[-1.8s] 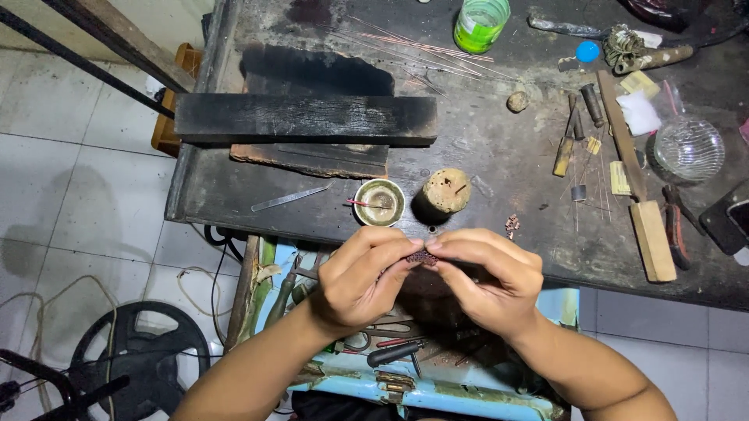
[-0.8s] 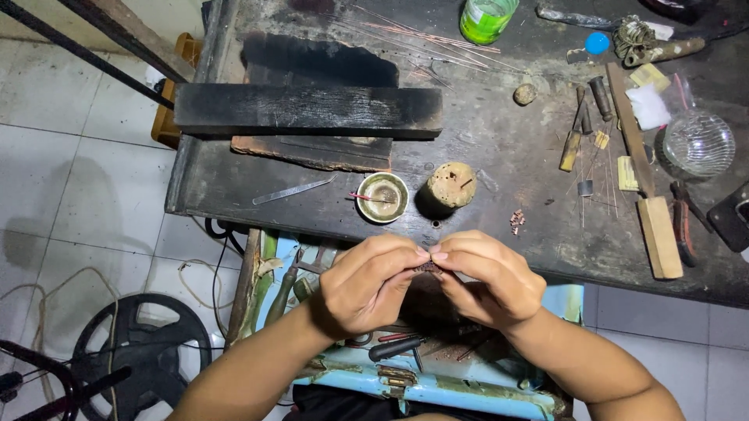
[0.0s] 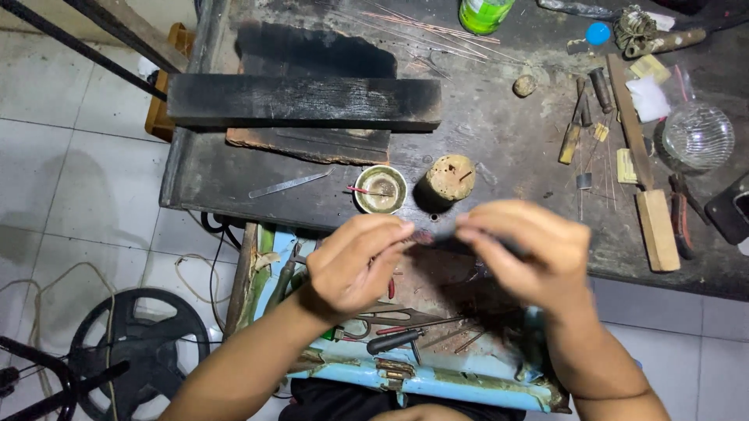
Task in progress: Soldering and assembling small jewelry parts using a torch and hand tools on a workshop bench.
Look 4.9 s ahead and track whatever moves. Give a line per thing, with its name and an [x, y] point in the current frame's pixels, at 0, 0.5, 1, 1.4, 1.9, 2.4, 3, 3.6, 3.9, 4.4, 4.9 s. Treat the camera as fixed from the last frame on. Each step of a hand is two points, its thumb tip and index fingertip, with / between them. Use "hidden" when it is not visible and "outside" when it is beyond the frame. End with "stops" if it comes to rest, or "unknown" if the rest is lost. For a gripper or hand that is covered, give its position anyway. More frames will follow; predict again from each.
small beaded copper jewelry piece: [421, 237] [424, 227] [468, 206] [465, 206] [469, 196] [468, 194] [475, 196] [473, 242] [470, 247] [462, 235] [459, 237]
thin metal rod with red end: [421, 324] [421, 324] [421, 324] [421, 324] [421, 324] [421, 324] [436, 295] [451, 268] [442, 271] [439, 266] [433, 285]
left hand: [405, 233]/[410, 230] [409, 223]/[413, 220] [437, 274]/[435, 254] [419, 342]/[411, 340] [356, 276]/[349, 276] [389, 304]/[384, 302] [455, 318]/[449, 311] [438, 284]/[449, 274] [436, 282]/[443, 269] [433, 280]/[441, 267] [436, 285]/[439, 274]
right hand: [467, 228]/[466, 220] [486, 217]/[487, 199] [470, 209]/[481, 208] [466, 205]/[480, 203] [472, 201]/[493, 195] [470, 199]/[490, 194] [478, 198]/[498, 198] [490, 252]/[497, 253] [483, 255]/[494, 256] [462, 243]/[485, 235] [462, 244]/[482, 237]

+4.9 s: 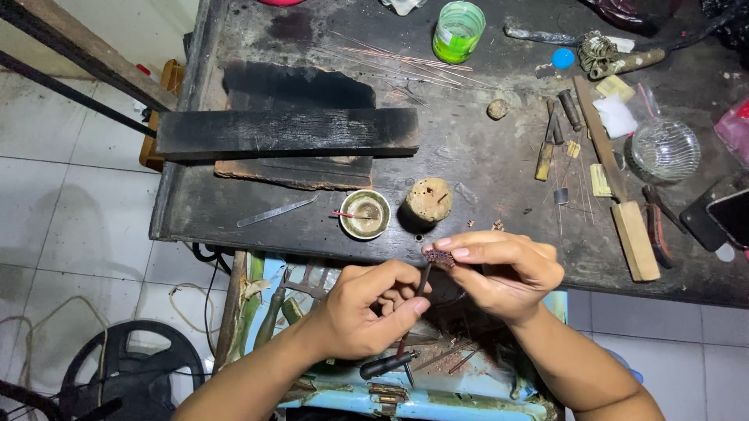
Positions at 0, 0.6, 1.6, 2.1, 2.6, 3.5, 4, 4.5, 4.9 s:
left hand: [419, 306]/[421, 295] [424, 306]/[419, 296] [418, 303]/[408, 243] [424, 304]/[420, 235] [422, 307]/[422, 241] [424, 311]/[424, 245] [423, 312]/[424, 247] [423, 310]/[425, 246] [421, 309]/[405, 236]
right hand: [443, 263]/[461, 257] [431, 263]/[451, 247] [440, 247]/[445, 241] [432, 253]/[443, 243] [443, 252]/[447, 248] [448, 255]/[452, 253] [451, 257]/[452, 253] [453, 257]/[453, 253] [435, 263]/[449, 253]

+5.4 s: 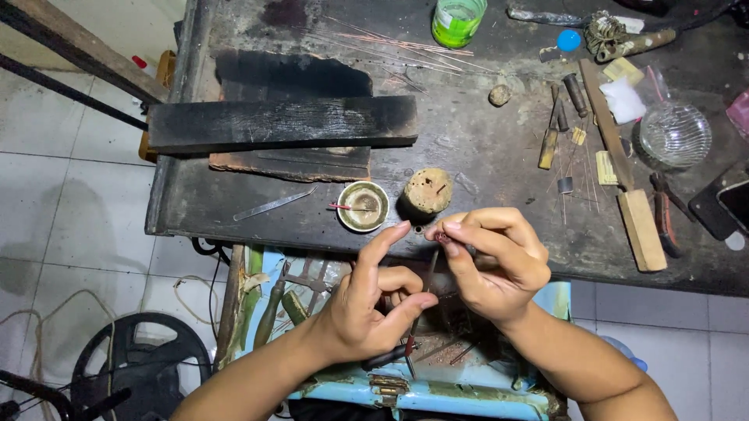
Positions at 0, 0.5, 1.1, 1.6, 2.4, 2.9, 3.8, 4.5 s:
small beaded copper jewelry piece: [442, 237] [436, 240] [429, 240] [427, 239] [425, 254] [425, 248] [429, 257] [429, 267]
thin metal rod with red end: [423, 298] [417, 296] [417, 300] [416, 298] [427, 310] [418, 304] [427, 312] [426, 320]
left hand: [425, 299]/[402, 225] [421, 295]/[404, 225] [419, 295]/[405, 224] [423, 292]/[400, 222] [427, 307]/[416, 240] [416, 296]/[407, 231] [422, 309]/[419, 244] [423, 317]/[423, 254]
right hand: [445, 242]/[451, 230] [442, 244]/[452, 234] [435, 247]/[444, 237] [430, 247]/[440, 234] [429, 254]/[434, 246] [430, 252]/[436, 242] [431, 255]/[439, 249] [435, 267]/[444, 256]

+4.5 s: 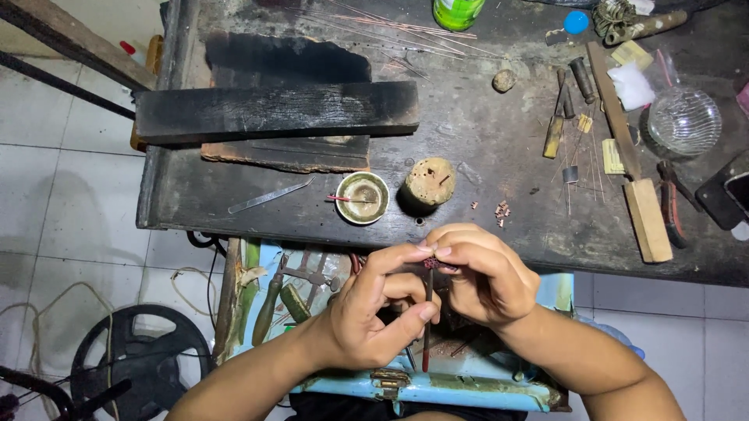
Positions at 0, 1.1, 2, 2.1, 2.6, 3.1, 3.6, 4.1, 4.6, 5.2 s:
small beaded copper jewelry piece: [431, 262] [433, 264] [431, 249] [448, 243] [481, 210] [494, 212] [478, 225] [464, 223] [464, 227] [433, 207]
thin metal rod with red end: [428, 318] [429, 322] [434, 314] [428, 317] [407, 328] [392, 337] stops
left hand: [425, 313]/[425, 248] [424, 316]/[428, 253] [427, 310]/[424, 253] [438, 317]/[432, 279] [431, 329]/[419, 314] [450, 246]/[451, 231] [470, 219]/[475, 222] [454, 221]/[450, 219] [455, 223]/[451, 216] [422, 203]/[418, 199]
right hand: [437, 261]/[447, 251] [453, 266]/[453, 255] [445, 248]/[450, 240] [450, 241]/[461, 233] [473, 214]/[491, 202] [481, 218]/[503, 205] [479, 217]/[511, 194] [462, 225]/[487, 213] [460, 226]/[482, 225] [463, 221]/[481, 206]

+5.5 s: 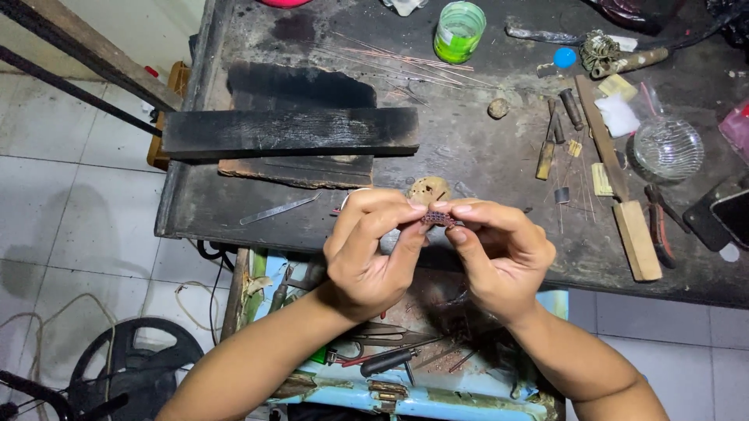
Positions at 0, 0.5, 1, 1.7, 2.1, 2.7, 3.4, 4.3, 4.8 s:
small beaded copper jewelry piece: [439, 219] [447, 222] [443, 217] [449, 195] [445, 190] [448, 191] [434, 206] [429, 224] [433, 224]
pointed pliers with dark red handles: hidden hidden hidden hidden hidden hidden hidden [376, 277] [388, 245]
left hand: [424, 209]/[422, 207] [438, 218]/[449, 219] [443, 218]/[435, 210] [342, 273]/[346, 266] [346, 328]/[344, 322] [332, 287]/[330, 275] [338, 275]/[324, 279] [364, 275]/[398, 269] [379, 247]/[391, 270]
right hand: [449, 228]/[456, 216] [445, 233]/[460, 216] [452, 228]/[472, 211] [456, 203]/[472, 197] [450, 197]/[466, 192] [453, 200]/[468, 195] [440, 207]/[451, 205] [439, 221]/[447, 220] [441, 221]/[449, 223]

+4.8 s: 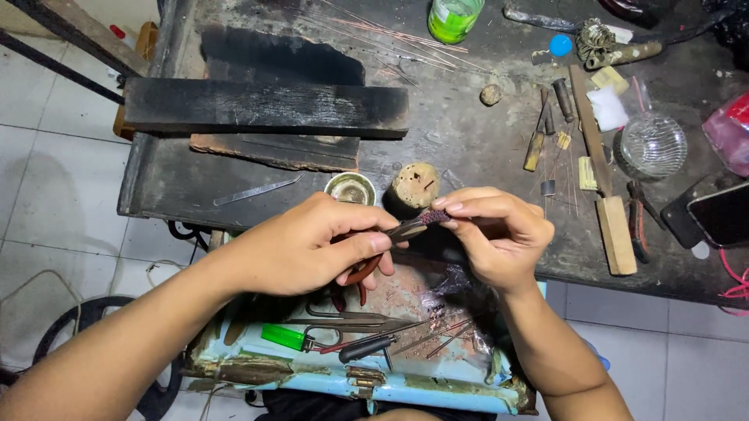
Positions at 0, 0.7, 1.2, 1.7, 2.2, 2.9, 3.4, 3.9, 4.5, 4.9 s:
small beaded copper jewelry piece: [434, 216] [458, 218] [464, 225] [464, 229] [466, 230] [471, 239] [475, 243] [467, 247] [467, 249] [466, 243]
pointed pliers with dark red handles: [389, 239] [408, 227] [414, 232] [415, 235] [419, 235] [426, 243] [428, 246] [422, 249] [421, 252] [416, 249]
left hand: [380, 241]/[391, 265] [393, 233]/[411, 246] [400, 240]/[416, 253] [401, 243]/[414, 254] [408, 245]/[418, 253] [408, 254]/[416, 261] [411, 258]/[421, 264] [402, 261]/[410, 268] [401, 265]/[399, 273] [393, 266]/[398, 272]
right hand: [443, 215]/[451, 216] [460, 222]/[478, 215] [462, 226]/[484, 218] [461, 227]/[476, 219] [463, 231]/[483, 225] [467, 237]/[485, 235] [472, 241]/[492, 236] [464, 243]/[482, 240] stops

